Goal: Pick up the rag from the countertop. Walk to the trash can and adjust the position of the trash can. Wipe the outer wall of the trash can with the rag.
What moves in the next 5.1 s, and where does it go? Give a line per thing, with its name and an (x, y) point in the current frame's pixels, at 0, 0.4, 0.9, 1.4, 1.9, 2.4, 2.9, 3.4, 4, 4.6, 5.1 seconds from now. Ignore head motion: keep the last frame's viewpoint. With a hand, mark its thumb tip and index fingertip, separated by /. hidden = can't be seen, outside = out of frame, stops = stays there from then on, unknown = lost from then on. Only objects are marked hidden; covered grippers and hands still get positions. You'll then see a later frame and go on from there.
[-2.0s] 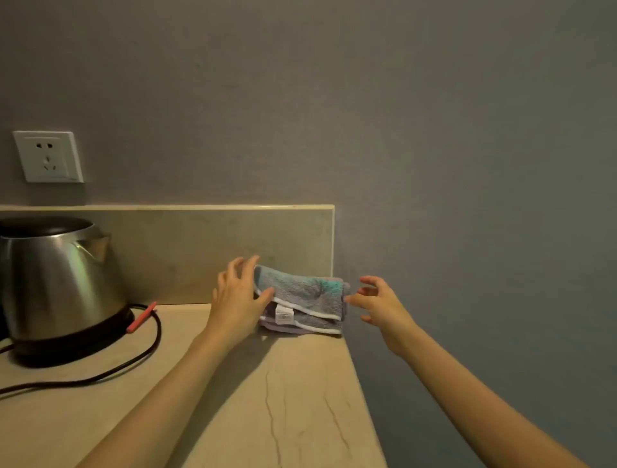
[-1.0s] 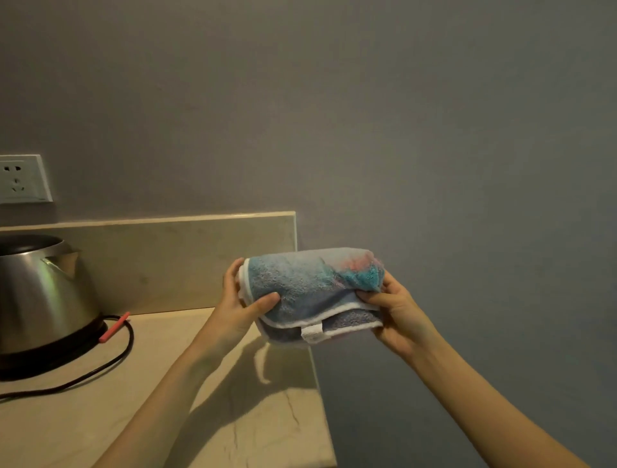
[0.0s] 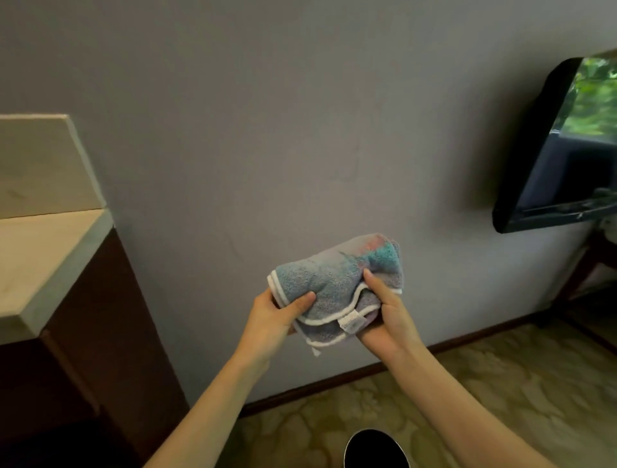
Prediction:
blue-gray rag with white trim: (336, 287) (359, 317) (347, 372) (336, 459) outside outside outside outside outside outside outside
black trash can with chrome rim and red loops: (377, 455) (377, 455) (377, 455) (377, 455) (377, 455) (377, 455) outside outside outside outside outside
left hand: (314, 297)/(309, 282) (332, 332)/(332, 320) (303, 379)/(308, 372) (292, 449)/(299, 449) outside outside outside outside (315, 462)/(308, 464) (295, 455)/(290, 453) (294, 443)/(290, 439)
right hand: (358, 275)/(340, 266) (372, 306)/(367, 298) (355, 363)/(362, 358) (338, 447)/(345, 436) outside outside outside outside outside outside (340, 467)/(348, 464)

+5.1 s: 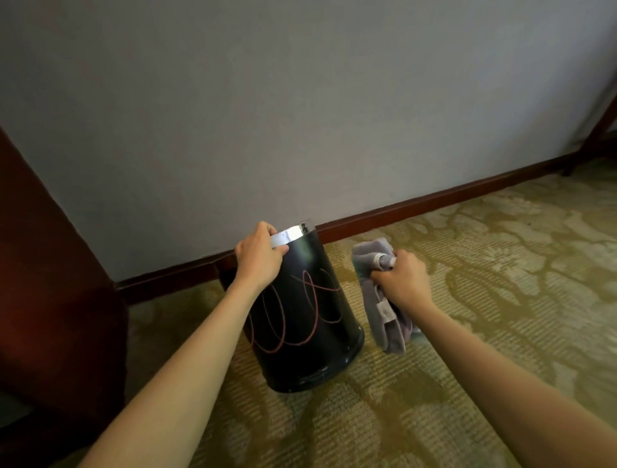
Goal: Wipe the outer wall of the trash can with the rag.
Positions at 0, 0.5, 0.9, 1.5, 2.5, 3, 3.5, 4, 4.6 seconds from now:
blue-gray rag with white trim: (380, 294) (364, 341) (358, 346) (370, 348) (374, 346) (354, 287) (379, 338) (355, 272) (385, 331)
black trash can with chrome rim and red loops: (297, 310) (293, 305) (285, 305) (298, 304) (300, 298) (308, 297) stops
left hand: (285, 244)/(275, 236) (265, 234)/(276, 228) (242, 245)/(255, 237) (248, 248)/(263, 241) (254, 241)/(262, 234) (265, 240)/(276, 236) (264, 239)/(272, 232) (275, 245)/(285, 237) (266, 240)/(274, 232)
right hand: (374, 271)/(387, 267) (357, 317)/(368, 313) (348, 326)/(358, 313) (358, 327)/(365, 316) (378, 337)/(363, 322) (363, 276)/(347, 256) (376, 321)/(365, 314) (364, 259)/(349, 254) (389, 314)/(388, 317)

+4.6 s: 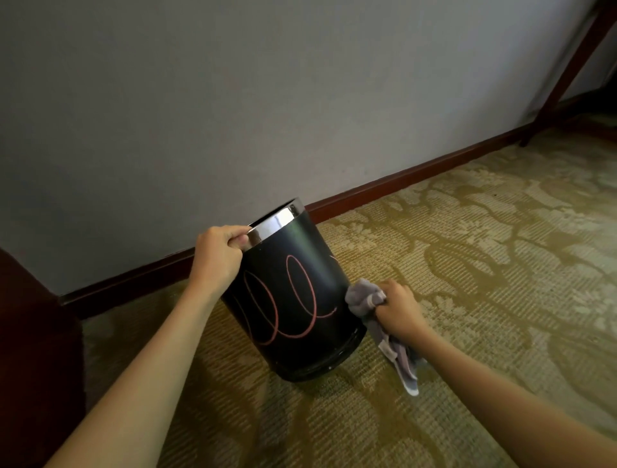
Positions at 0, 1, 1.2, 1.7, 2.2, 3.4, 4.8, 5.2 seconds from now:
blue-gray rag with white trim: (377, 321) (373, 323) (372, 311) (353, 279) (377, 322) (382, 327) (368, 310) (350, 270)
left hand: (239, 235)/(247, 225) (253, 232)/(260, 224) (258, 232)/(265, 224) (275, 233)/(280, 223) (255, 230)/(261, 220) (276, 231)/(281, 224) (269, 230)/(281, 237) (283, 231)/(290, 237)
right hand: (380, 303)/(379, 307) (368, 314)/(358, 282) (374, 301)/(358, 268) (358, 277)/(346, 244) (382, 323)/(359, 290) (378, 325)/(360, 294) (361, 310)/(346, 278) (350, 278)/(330, 242)

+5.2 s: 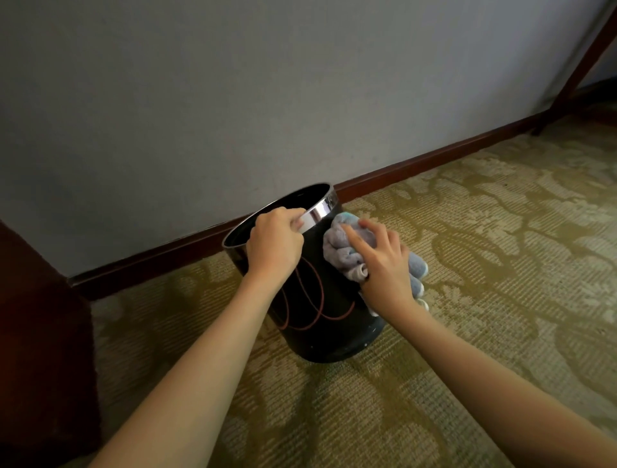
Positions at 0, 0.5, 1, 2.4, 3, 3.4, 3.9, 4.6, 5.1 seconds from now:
blue-gray rag with white trim: (361, 256) (386, 312) (351, 248) (393, 307) (407, 313) (412, 316) (411, 328) (392, 315) (362, 269)
black trash can with chrome rim and red loops: (308, 273) (299, 271) (307, 272) (313, 266) (323, 267) (329, 270) (324, 286) (307, 290) (305, 287)
left hand: (294, 215)/(302, 221) (269, 215)/(275, 205) (292, 218)/(303, 224) (248, 232)/(258, 223) (264, 247)/(283, 240) (275, 255)/(292, 257) (291, 246)/(300, 252) (267, 237)/(276, 234) (263, 234)/(271, 230)
right hand: (361, 264)/(342, 227) (378, 326)/(363, 290) (351, 250)/(336, 213) (391, 319)/(371, 283) (402, 316)/(384, 283) (410, 310)/(396, 282) (416, 320)/(394, 291) (393, 305)/(374, 276) (366, 271)/(349, 230)

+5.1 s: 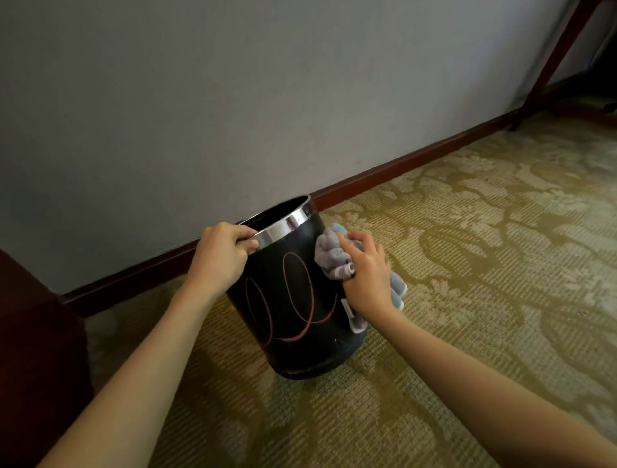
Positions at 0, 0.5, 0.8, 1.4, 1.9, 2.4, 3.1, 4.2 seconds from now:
blue-gray rag with white trim: (349, 266) (380, 309) (347, 256) (372, 310) (354, 256) (375, 311) (355, 261) (350, 266)
black trash can with chrome rim and red loops: (295, 288) (293, 286) (298, 285) (281, 281) (299, 283) (294, 281) (300, 282) (292, 277)
left hand: (252, 239)/(259, 235) (249, 235)/(255, 231) (261, 236)/(265, 228) (239, 229)/(247, 227) (284, 233)/(289, 237) (266, 229)/(271, 225) (286, 232)/(288, 238) (271, 224)/(271, 240)
right hand: (353, 268)/(334, 230) (375, 300)/(356, 275) (352, 251)/(332, 218) (369, 317)/(348, 282) (357, 254)/(339, 218) (371, 316)/(353, 282) (359, 267)/(340, 227) (350, 277)/(333, 239)

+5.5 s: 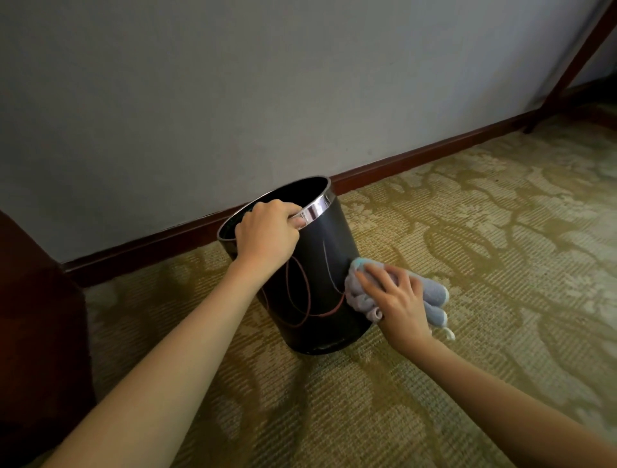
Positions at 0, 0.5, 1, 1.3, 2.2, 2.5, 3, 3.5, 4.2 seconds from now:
blue-gray rag with white trim: (385, 293) (368, 269) (352, 261) (370, 296) (351, 259) (376, 295) (354, 249) (381, 298) (402, 302)
black trash can with chrome rim and red loops: (303, 265) (303, 264) (293, 260) (288, 257) (285, 257) (284, 257) (296, 260) (296, 261) (316, 260)
left hand: (296, 214)/(296, 232) (300, 214)/(291, 232) (281, 203)/(278, 214) (254, 201)/(256, 203) (262, 202)/(262, 213) (249, 201)/(253, 204) (285, 208)/(280, 224) (289, 203)/(291, 206) (267, 238)/(278, 241)
right hand: (368, 303)/(358, 273) (362, 272)/(351, 234) (344, 272)/(331, 235) (359, 312)/(343, 276) (337, 267)/(322, 237) (359, 310)/(345, 278) (341, 252)/(324, 217) (368, 316)/(347, 282) (389, 311)/(368, 278)

